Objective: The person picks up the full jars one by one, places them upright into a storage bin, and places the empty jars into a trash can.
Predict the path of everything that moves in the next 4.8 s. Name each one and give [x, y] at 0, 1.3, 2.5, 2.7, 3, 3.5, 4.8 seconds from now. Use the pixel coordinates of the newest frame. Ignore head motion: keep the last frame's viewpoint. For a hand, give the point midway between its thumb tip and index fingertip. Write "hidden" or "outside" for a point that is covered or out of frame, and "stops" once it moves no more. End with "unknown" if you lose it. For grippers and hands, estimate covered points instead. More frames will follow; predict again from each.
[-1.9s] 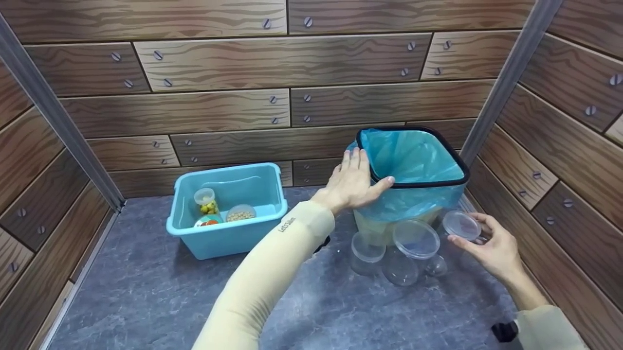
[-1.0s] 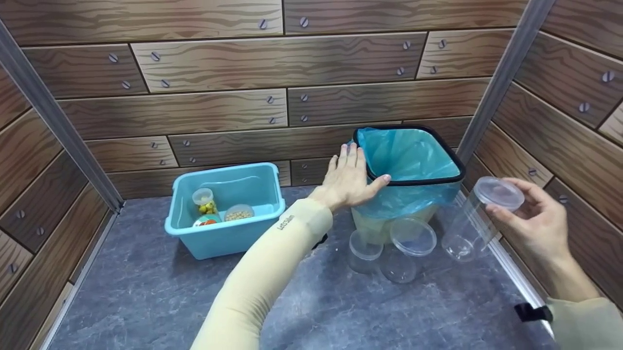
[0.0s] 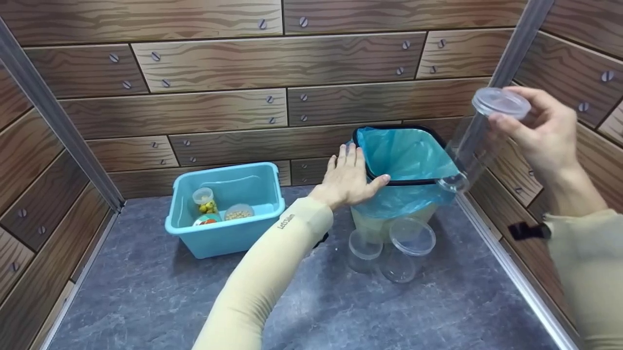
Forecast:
tall narrow clear jar with lid: [478, 140] [410, 155] [398, 167] [398, 170] hidden hidden hidden
right hand: [500, 114] [422, 142] [407, 166] [407, 167] [406, 164] [407, 161] [430, 222]

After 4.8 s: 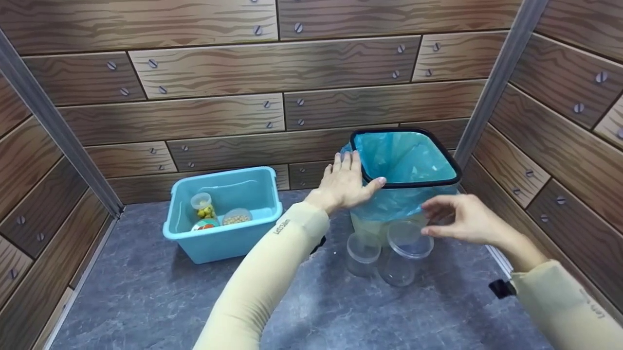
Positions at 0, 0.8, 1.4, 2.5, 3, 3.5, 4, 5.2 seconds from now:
large wide clear jar with lid: [403, 254] [403, 254] [401, 254] [402, 255] [408, 249] [421, 218] [429, 186] [402, 141]
right hand: [427, 225] [420, 245] [412, 246] [415, 247] [422, 238] [434, 208] [442, 173] [413, 133]

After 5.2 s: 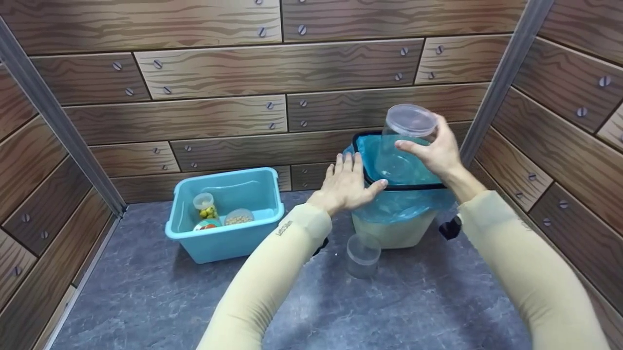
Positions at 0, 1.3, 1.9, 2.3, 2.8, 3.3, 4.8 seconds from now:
large wide clear jar with lid: [404, 143] [388, 156] [382, 179] stops
right hand: [415, 135] [398, 150] [413, 146] [417, 171] [417, 201] [397, 231] [375, 254]

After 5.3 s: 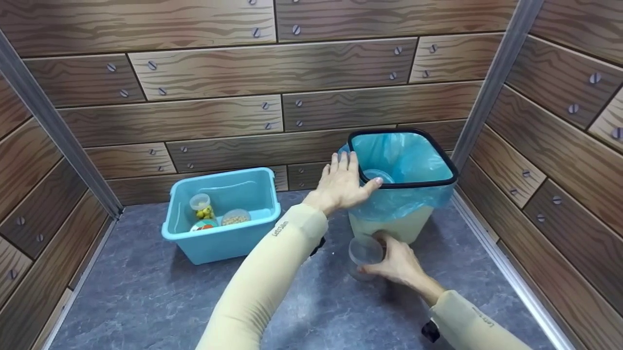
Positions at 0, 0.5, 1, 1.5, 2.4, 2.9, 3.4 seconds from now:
short frosted plastic jar with lid: [365, 258] [370, 263] [387, 255] [398, 227] [399, 150] [393, 148] [392, 161]
right hand: [373, 255] [379, 257] [394, 245] [406, 217] [408, 144] stops

